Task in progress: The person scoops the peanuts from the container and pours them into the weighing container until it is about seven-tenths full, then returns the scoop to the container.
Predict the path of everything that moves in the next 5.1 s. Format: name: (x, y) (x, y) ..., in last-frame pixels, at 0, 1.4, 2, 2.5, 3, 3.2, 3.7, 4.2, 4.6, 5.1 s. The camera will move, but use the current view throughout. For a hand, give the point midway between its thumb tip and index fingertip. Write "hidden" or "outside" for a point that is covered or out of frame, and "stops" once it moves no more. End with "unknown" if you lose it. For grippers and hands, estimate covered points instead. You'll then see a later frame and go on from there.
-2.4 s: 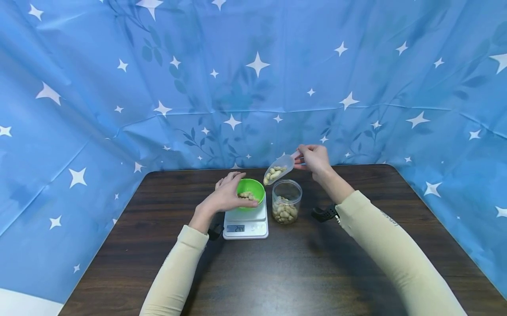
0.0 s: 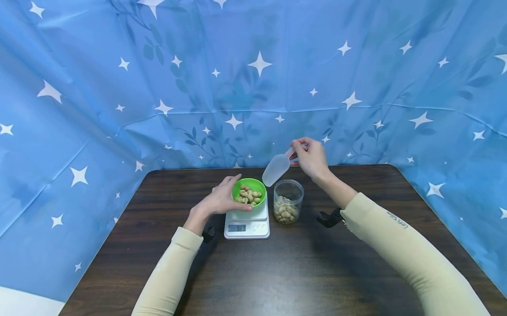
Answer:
translucent plastic scoop: (278, 167) (293, 177) (290, 185) (287, 189) (287, 191) (288, 190) (288, 190) (289, 189) (287, 189) (291, 183)
left hand: (250, 191) (284, 190) (290, 194) stops
right hand: (295, 143) (303, 153) (295, 167) (288, 177) (289, 175) (291, 171) (291, 167) (292, 166) (292, 167) (301, 160)

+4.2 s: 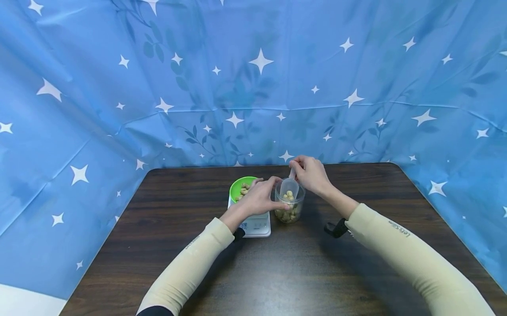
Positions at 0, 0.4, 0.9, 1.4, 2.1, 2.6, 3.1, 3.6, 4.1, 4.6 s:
translucent plastic scoop: (290, 188) (289, 188) (292, 181) (293, 178) (296, 175) (294, 177) (297, 174) (297, 168) (292, 165) (280, 166)
left hand: (290, 193) (290, 194) (290, 193) (290, 193) (290, 193) (290, 193) (290, 194) (290, 193) (275, 187) (255, 188)
right hand: (294, 165) (293, 165) (302, 158) (309, 155) (315, 154) (310, 156) (317, 155) (318, 150) (314, 147) (301, 146)

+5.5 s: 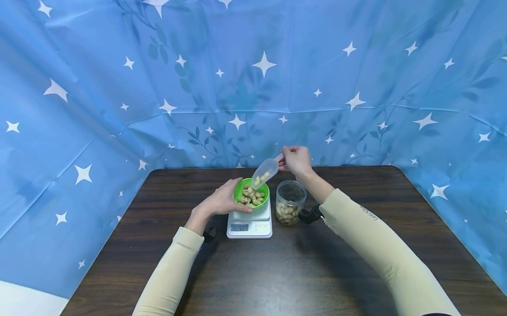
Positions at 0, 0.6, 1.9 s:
translucent plastic scoop: (267, 171) (270, 166) (297, 182)
right hand: (286, 149) (290, 143) (311, 155)

